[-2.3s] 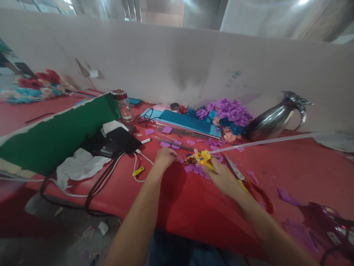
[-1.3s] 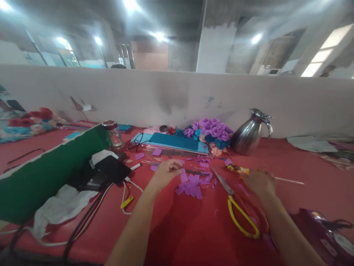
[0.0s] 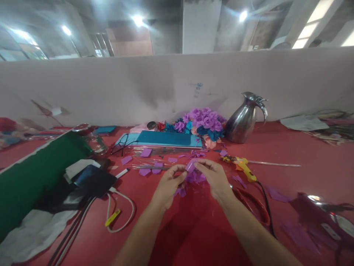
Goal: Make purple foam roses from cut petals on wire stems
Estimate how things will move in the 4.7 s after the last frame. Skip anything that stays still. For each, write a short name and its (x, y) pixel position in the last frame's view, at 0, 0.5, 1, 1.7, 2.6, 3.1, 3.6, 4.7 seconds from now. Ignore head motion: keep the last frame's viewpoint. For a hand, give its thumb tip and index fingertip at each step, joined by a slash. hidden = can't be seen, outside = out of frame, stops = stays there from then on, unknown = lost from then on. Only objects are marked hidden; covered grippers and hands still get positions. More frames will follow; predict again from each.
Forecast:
purple foam petal: (190, 167) (189, 168) (190, 170) (190, 172) (189, 172) (189, 174) stops
right hand: (194, 164)/(193, 163) (192, 165)/(192, 164) (192, 167)/(191, 168) (193, 169)/(192, 169) (191, 171)/(189, 171) stops

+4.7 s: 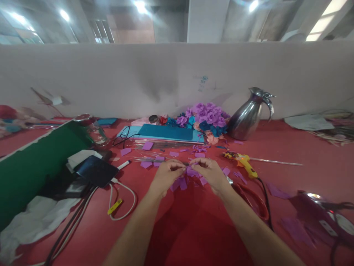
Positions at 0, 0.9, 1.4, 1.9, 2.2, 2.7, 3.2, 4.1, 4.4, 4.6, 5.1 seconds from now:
left hand: (186, 169)/(188, 170) (186, 170)/(188, 170) (189, 172)/(189, 171) (193, 171)/(188, 170) (187, 165)/(184, 164) (185, 163)/(184, 163) (184, 164)/(180, 164) (175, 172)/(173, 170) (180, 180)/(178, 174) (178, 167)/(179, 166) (178, 161)/(180, 162)
right hand: (192, 166)/(190, 165) (191, 168)/(190, 164) (190, 168)/(193, 159) (191, 166)/(193, 156) (188, 172)/(185, 166) (187, 171)/(184, 173) (187, 172)/(181, 172) (214, 165)/(209, 162) (207, 182)/(204, 176) (201, 182)/(198, 173) (188, 184)/(185, 182)

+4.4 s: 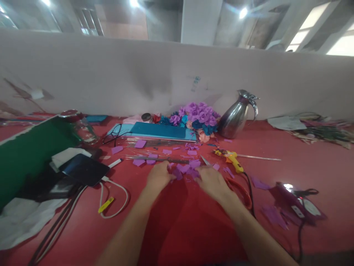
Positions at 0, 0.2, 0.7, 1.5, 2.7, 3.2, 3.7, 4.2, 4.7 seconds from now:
left hand: (173, 177)/(171, 171) (171, 164)/(172, 164) (171, 159)/(173, 160) (169, 159)/(172, 159) (134, 166)/(131, 168) (136, 161)/(138, 162) (191, 170)/(193, 166) (181, 162)/(180, 161) (179, 160)/(177, 160)
right hand: (199, 177)/(196, 173) (193, 178)/(190, 169) (181, 180)/(177, 179) (187, 169)/(183, 168) (172, 171)/(168, 171) (170, 163)/(166, 162) (179, 164)/(179, 164) (188, 157)/(185, 155) (179, 170)/(174, 173)

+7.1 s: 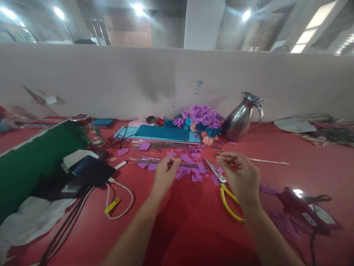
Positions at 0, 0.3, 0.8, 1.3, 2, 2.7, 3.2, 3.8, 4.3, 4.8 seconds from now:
purple foam petal: hidden hidden hidden hidden hidden hidden hidden hidden (145, 162) (166, 158)
left hand: (180, 159)/(179, 165) (179, 159)/(183, 163) (187, 166)/(186, 166) (185, 166)/(182, 167) (165, 154)/(161, 157) (158, 151)/(153, 158) (125, 152)/(127, 157) (142, 170)/(139, 166) (137, 166)/(139, 166) (164, 159)/(161, 155)
right hand: (218, 156)/(218, 156) (189, 166)/(187, 164) (186, 174)/(179, 172) (184, 175)/(178, 176) (201, 161)/(197, 164) (210, 159)/(206, 161) (208, 161)/(205, 163) (195, 172)/(192, 171) (186, 181)/(183, 182) (185, 175)/(183, 173)

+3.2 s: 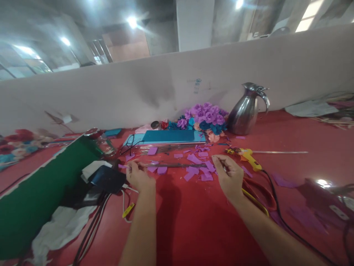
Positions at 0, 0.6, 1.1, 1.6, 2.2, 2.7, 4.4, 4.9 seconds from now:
purple foam petal: hidden hidden (154, 166) (174, 160) (190, 168) (192, 167) hidden (145, 173)
left hand: (135, 158)/(137, 162) (152, 174)/(150, 170) (147, 171)/(149, 170) (171, 161)/(169, 157) (191, 163)/(192, 165) (198, 170)/(195, 169) unknown
right hand: (215, 159)/(212, 161) (203, 171)/(200, 171) (195, 181)/(192, 182) (193, 175)/(192, 173) (203, 172)/(196, 170) (197, 168)/(196, 169) (192, 173)/(188, 175) (172, 168)/(170, 167)

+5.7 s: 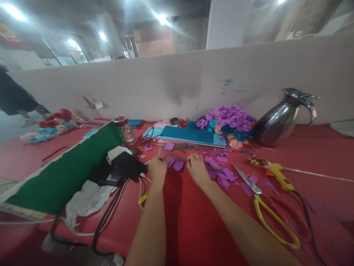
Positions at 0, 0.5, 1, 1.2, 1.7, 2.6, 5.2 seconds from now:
left hand: (167, 160)/(164, 160) (157, 158)/(158, 155) (174, 154)/(175, 153) (185, 157)/(186, 156) (195, 162)/(197, 160) (214, 167)/(210, 166) (208, 198)/(205, 197)
right hand: (189, 162)/(186, 163) (193, 164)/(189, 160) (213, 161)/(211, 161) (211, 160)/(209, 160) (207, 155)/(206, 156) (216, 169)/(215, 168) unknown

